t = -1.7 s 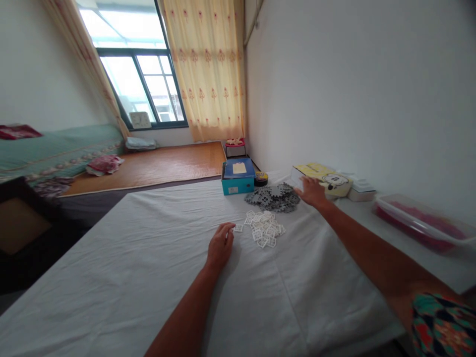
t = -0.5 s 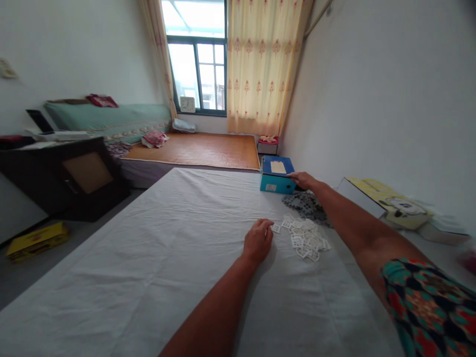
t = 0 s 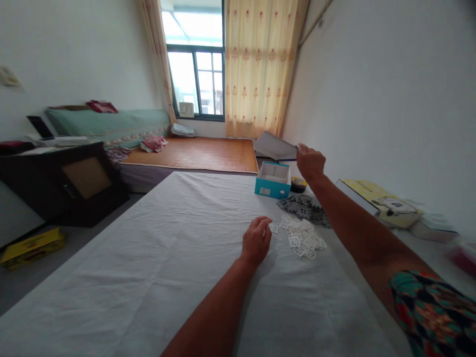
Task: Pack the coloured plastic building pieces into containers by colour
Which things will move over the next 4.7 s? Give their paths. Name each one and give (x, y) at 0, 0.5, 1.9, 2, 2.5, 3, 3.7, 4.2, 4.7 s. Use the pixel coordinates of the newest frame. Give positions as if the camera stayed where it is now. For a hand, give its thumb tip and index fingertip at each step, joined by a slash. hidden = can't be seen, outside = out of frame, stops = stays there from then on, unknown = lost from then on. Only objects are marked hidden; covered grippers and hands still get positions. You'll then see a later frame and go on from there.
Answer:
blue shoebox lid: (275, 148) (217, 207) (222, 198) stops
teal shoebox: (273, 181) (273, 181) (268, 260) (267, 274) stops
handful of grey building pieces: hidden hidden hidden hidden (317, 206) (317, 206) (332, 197) (332, 192) (248, 259)
right hand: (298, 151)/(297, 147) (239, 211)/(235, 206) (317, 228)/(309, 211) (319, 221)/(314, 195) (318, 217)/(310, 198) (318, 215)/(311, 198) (336, 199)/(335, 189) (348, 189)/(345, 175) (269, 251)/(263, 230)

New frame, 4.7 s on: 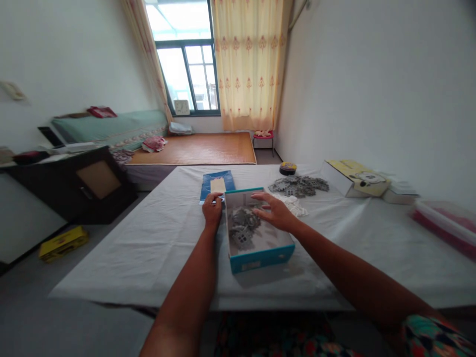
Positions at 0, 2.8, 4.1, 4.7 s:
right hand: (255, 213)/(250, 200) (299, 180)/(291, 170) (308, 202)/(292, 193) (305, 196)/(298, 190)

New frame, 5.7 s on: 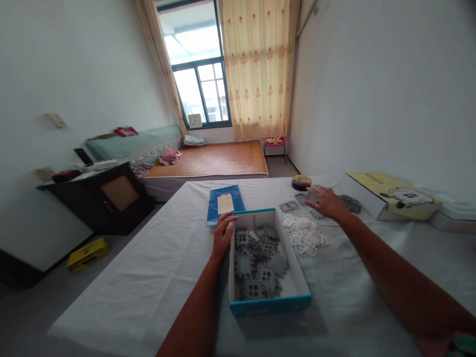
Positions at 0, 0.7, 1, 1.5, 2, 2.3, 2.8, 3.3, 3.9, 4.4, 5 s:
handful of grey building pieces: hidden (333, 205) (335, 205) (337, 202) (355, 195) (276, 212) hidden hidden hidden hidden hidden
handful of grey building pieces: hidden hidden hidden hidden hidden hidden hidden (320, 199) (321, 201) (328, 187) (248, 255)
right hand: (305, 205)/(307, 192) (327, 209)/(334, 198) (333, 210)/(336, 200) (339, 205)/(340, 197) (346, 197)/(355, 191) (275, 220)/(270, 200) (294, 196)/(293, 185) (309, 201)/(310, 191) (313, 202)/(311, 191) (324, 189)/(322, 180) (251, 246)/(240, 233)

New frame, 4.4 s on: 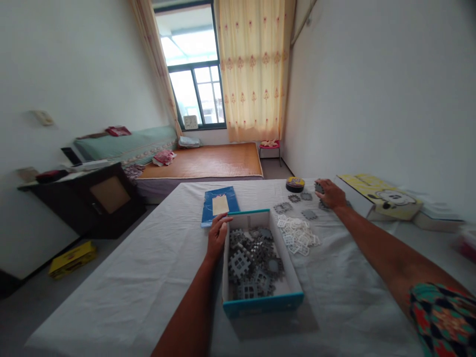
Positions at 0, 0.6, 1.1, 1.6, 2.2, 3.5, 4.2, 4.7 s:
handful of grey building pieces: (320, 188) (242, 255) hidden hidden hidden hidden hidden hidden
handful of grey building pieces: hidden (340, 203) (333, 197) (325, 197) (322, 204) (252, 239) hidden hidden
handful of grey building pieces: hidden hidden hidden hidden hidden (305, 196) (305, 195) (292, 196)
right hand: (316, 191)/(315, 182) (246, 246)/(235, 234) (330, 192)/(330, 189) (318, 197)/(322, 193) (318, 211)/(317, 203) (271, 238)/(263, 233) (305, 200)/(303, 191) (289, 202)/(288, 195)

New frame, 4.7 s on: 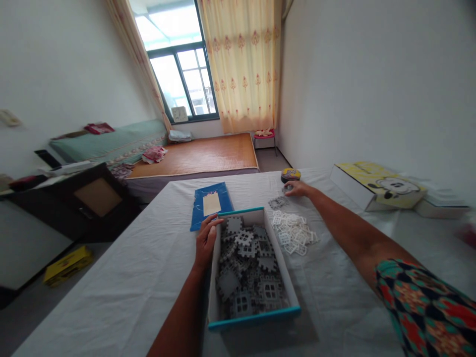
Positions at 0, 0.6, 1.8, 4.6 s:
blue shoebox lid: (211, 203) (211, 203) (212, 205) (413, 215)
handful of grey building pieces: (288, 190) (273, 200) hidden hidden
left hand: (213, 227)/(222, 222) (214, 227)/(222, 222) (193, 224)/(193, 223) (279, 254)/(273, 239)
right hand: (285, 196)/(284, 189) (274, 209)/(272, 197) (221, 209)/(225, 203) outside

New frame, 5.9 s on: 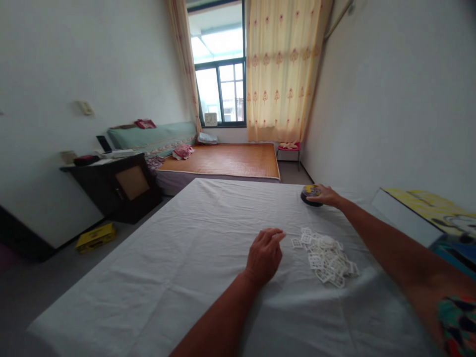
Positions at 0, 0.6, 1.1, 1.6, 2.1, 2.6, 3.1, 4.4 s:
round black tin: (312, 198) (289, 256) (293, 262) (273, 238) (282, 248) (287, 255) (295, 260) (294, 263)
round yellow tin lid: (312, 190) (300, 250) (312, 256) (344, 250) (368, 245) stops
handful of white building pieces: (326, 257) (326, 257) (326, 257) (326, 257) (323, 251) (320, 244) (327, 234) (294, 259)
left hand: (277, 246)/(288, 235) (300, 278)/(284, 228) (303, 286)/(288, 228) (281, 251)/(263, 221) (287, 265)/(272, 229) (290, 276)/(278, 234) (298, 285)/(285, 232) (298, 287)/(285, 231)
right hand: (305, 196)/(312, 185) (293, 268)/(290, 231) (304, 273)/(293, 236) unknown

